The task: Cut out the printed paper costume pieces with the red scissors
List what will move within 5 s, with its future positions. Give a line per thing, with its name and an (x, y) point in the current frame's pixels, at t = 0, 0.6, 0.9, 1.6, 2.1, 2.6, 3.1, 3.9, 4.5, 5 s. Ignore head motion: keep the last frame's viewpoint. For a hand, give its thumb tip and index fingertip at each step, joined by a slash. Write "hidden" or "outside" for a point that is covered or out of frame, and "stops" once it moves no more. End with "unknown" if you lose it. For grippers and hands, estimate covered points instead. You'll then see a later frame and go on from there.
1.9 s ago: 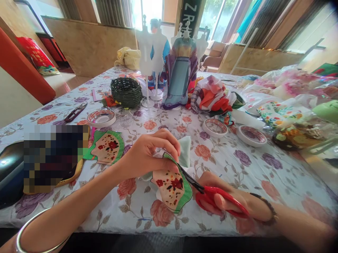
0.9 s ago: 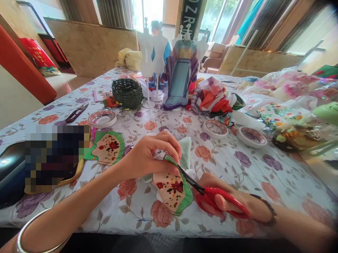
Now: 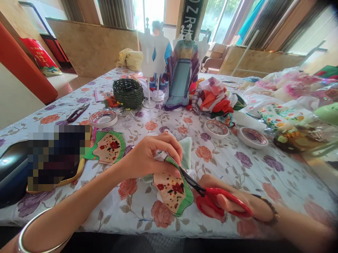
red-handled scissors: (210, 195) (209, 194) (209, 195) (208, 193) (207, 193) (208, 193) (206, 193) (205, 192) (208, 191) (210, 187)
green and cream printed costume piece on white sheet: (174, 188) (174, 189) (174, 189) (174, 191) (174, 190) (174, 190) (173, 191) (173, 192) (172, 195) (172, 195)
left hand: (183, 176)/(179, 171) (184, 177)/(179, 172) (184, 177)/(180, 172) (184, 179)/(181, 174) (184, 180)/(180, 174) (184, 180)/(181, 174) (184, 179)/(180, 174) (183, 178)/(180, 174) (183, 170)/(179, 170) (176, 170)/(176, 169)
right hand: (216, 198)/(220, 213) (215, 199)/(222, 213) (214, 195)/(222, 213) (213, 196)/(221, 214) (212, 197)/(223, 215) (211, 196)/(222, 212) (220, 192)/(226, 211) (210, 197)/(220, 213) (214, 193)/(222, 211) (220, 190)/(220, 208)

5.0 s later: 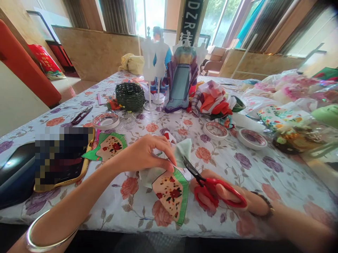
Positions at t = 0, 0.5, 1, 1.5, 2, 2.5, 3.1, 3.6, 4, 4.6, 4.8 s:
red-handled scissors: (208, 186) (210, 188) (211, 188) (210, 192) (211, 187) (209, 185) (209, 186) stops
left hand: (176, 170)/(176, 169) (179, 171)/(176, 169) (180, 176)/(177, 176) (185, 175)/(182, 176) (187, 165)/(185, 167) (185, 167)/(186, 169) (188, 179)/(181, 173) (184, 176)/(184, 175) stops
right hand: (217, 188)/(219, 207) (218, 194)/(222, 204) (217, 197)/(223, 200) (215, 201)/(220, 203) (219, 188)/(222, 201) (215, 185)/(222, 204) (216, 187)/(221, 203) (213, 189)/(220, 203) (215, 190)/(221, 199) (214, 191)/(213, 200) (213, 192)/(220, 205)

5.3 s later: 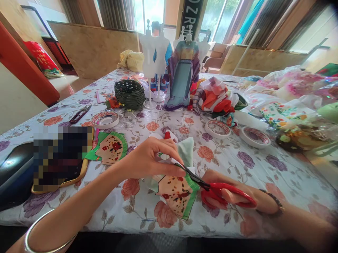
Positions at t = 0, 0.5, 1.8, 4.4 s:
right hand: (220, 195)/(225, 207) (220, 197)/(218, 204) (219, 196)/(224, 210) (215, 189)/(220, 208)

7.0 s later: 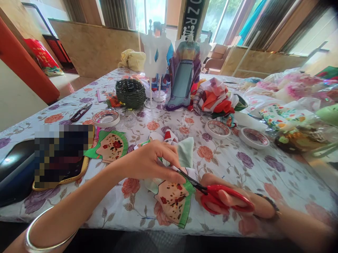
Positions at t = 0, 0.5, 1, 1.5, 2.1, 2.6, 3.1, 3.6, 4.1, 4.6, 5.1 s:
left hand: (184, 182)/(184, 182) (180, 174)/(184, 165) (182, 166)/(180, 167) (182, 167)/(180, 172) (183, 176)/(179, 176) stops

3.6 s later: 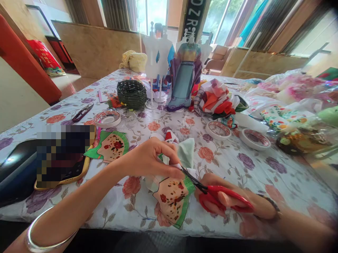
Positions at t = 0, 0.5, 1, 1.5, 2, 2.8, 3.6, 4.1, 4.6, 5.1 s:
red-handled scissors: (211, 192) (211, 192) (211, 193) (212, 193) (212, 195) (211, 196) (208, 196) (212, 155) (205, 154) (219, 137)
green and cream printed costume piece on white sheet: (174, 199) (174, 199) (173, 199) (172, 199) (171, 200) (169, 202) (169, 203) (175, 164) (174, 164) (184, 158)
left hand: (183, 177)/(179, 177) (184, 176)/(178, 176) (184, 177)/(178, 178) (183, 177)/(178, 178) (182, 181)/(178, 181) (180, 183)/(177, 185) (179, 182)/(177, 185) (176, 138)/(175, 139) (177, 140)/(170, 141) (172, 135)/(174, 137)

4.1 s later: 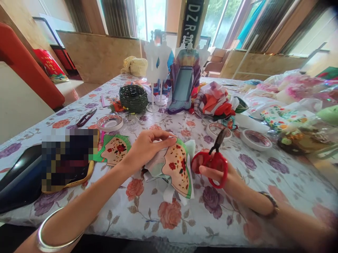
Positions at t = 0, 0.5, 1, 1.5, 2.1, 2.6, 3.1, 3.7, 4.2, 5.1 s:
red-handled scissors: (213, 156) (207, 155) (220, 138) (220, 139) (217, 143) hidden hidden (225, 151) (255, 158) (225, 159)
green and cream printed costume piece on white sheet: (177, 166) (177, 166) (186, 160) (188, 159) (191, 158) (193, 155) (195, 153) (170, 157) (178, 155) (178, 156)
left hand: (177, 140)/(177, 141) (178, 142)/(172, 143) (173, 138)/(175, 139) (176, 137)/(175, 144) (176, 140)/(170, 152) (193, 167)/(189, 161) (188, 154)/(184, 165) (166, 146)/(154, 150) (173, 148)/(172, 137) (189, 162)/(181, 156)
right hand: (199, 168)/(201, 171) (188, 167)/(196, 163) (202, 147)/(208, 147) (200, 145)/(206, 147) (197, 150)/(209, 151) unknown

